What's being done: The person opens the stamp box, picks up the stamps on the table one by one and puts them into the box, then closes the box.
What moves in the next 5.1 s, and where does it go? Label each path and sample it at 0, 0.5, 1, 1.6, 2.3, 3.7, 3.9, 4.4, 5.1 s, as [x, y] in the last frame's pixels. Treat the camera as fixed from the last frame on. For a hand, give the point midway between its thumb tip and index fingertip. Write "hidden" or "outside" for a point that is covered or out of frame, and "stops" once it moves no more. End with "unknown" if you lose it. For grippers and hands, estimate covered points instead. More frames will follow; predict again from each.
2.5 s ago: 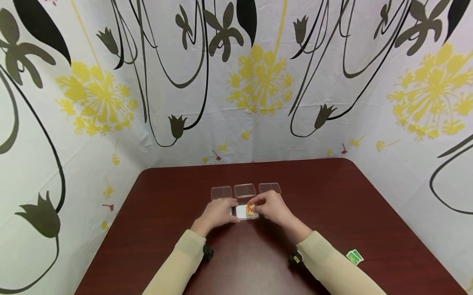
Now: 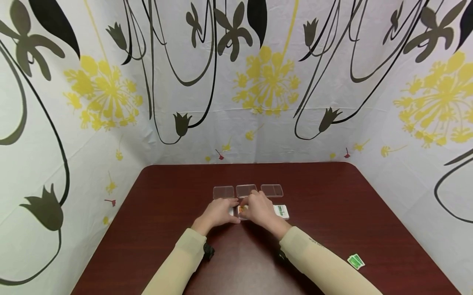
right hand: [244, 211] [249, 208] [265, 205] [295, 217] [328, 235] [351, 259] stops

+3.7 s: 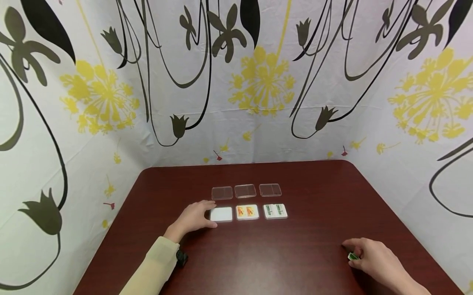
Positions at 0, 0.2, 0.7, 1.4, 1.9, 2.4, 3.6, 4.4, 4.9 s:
green stamp: [354, 257] [354, 257] [353, 256] [354, 257] [354, 258] [346, 249] [299, 236] [263, 222] [244, 211]
right hand: [349, 256] [349, 257] [350, 257] [352, 256] [355, 254] [347, 246] [303, 235] [267, 221] [249, 210]

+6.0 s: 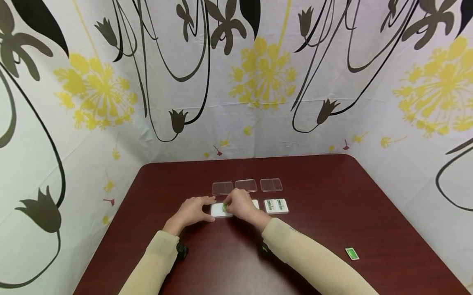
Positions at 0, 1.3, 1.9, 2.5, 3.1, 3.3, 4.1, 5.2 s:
right hand: [230, 205] [228, 207] [229, 206] [243, 204] [264, 204] [272, 206] [322, 218] [346, 249]

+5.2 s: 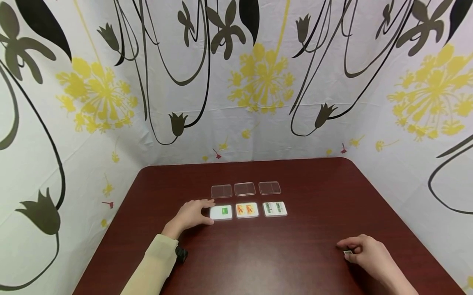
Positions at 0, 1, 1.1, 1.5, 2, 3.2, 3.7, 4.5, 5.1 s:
green stamp: [349, 253] [348, 254] [347, 254] [345, 253] [342, 247] [321, 230] [306, 222] [272, 216] [247, 214]
right hand: [345, 251] [348, 256] [347, 255] [346, 252] [342, 246] [323, 229] [307, 221] [275, 216] [251, 215]

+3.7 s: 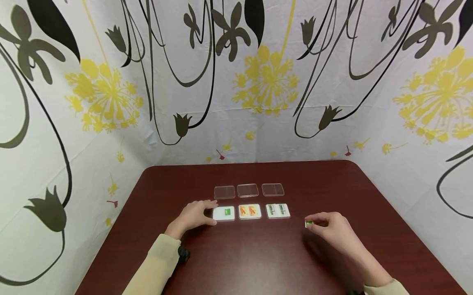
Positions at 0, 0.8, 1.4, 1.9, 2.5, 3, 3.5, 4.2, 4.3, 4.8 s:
green stamp: [309, 225] [275, 217] [250, 216] [239, 213] [227, 208] [224, 208] [220, 210] stops
right hand: [310, 223] [278, 218] [254, 216] [243, 213] [231, 207] [227, 205] [223, 208] stops

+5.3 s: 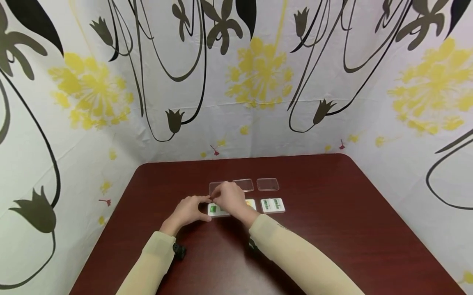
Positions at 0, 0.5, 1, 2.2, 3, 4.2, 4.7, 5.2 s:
clear plastic box lid: [218, 187] [218, 187] [218, 187] [219, 190] [219, 189] [217, 191] [218, 199] [218, 208]
left hand: [216, 208] [215, 204] [212, 188] [217, 189] [217, 189] [215, 192] [215, 202] [215, 209]
right hand: [217, 198] [224, 189] [227, 181] [230, 189] [231, 190] [230, 192] [231, 201] [230, 209]

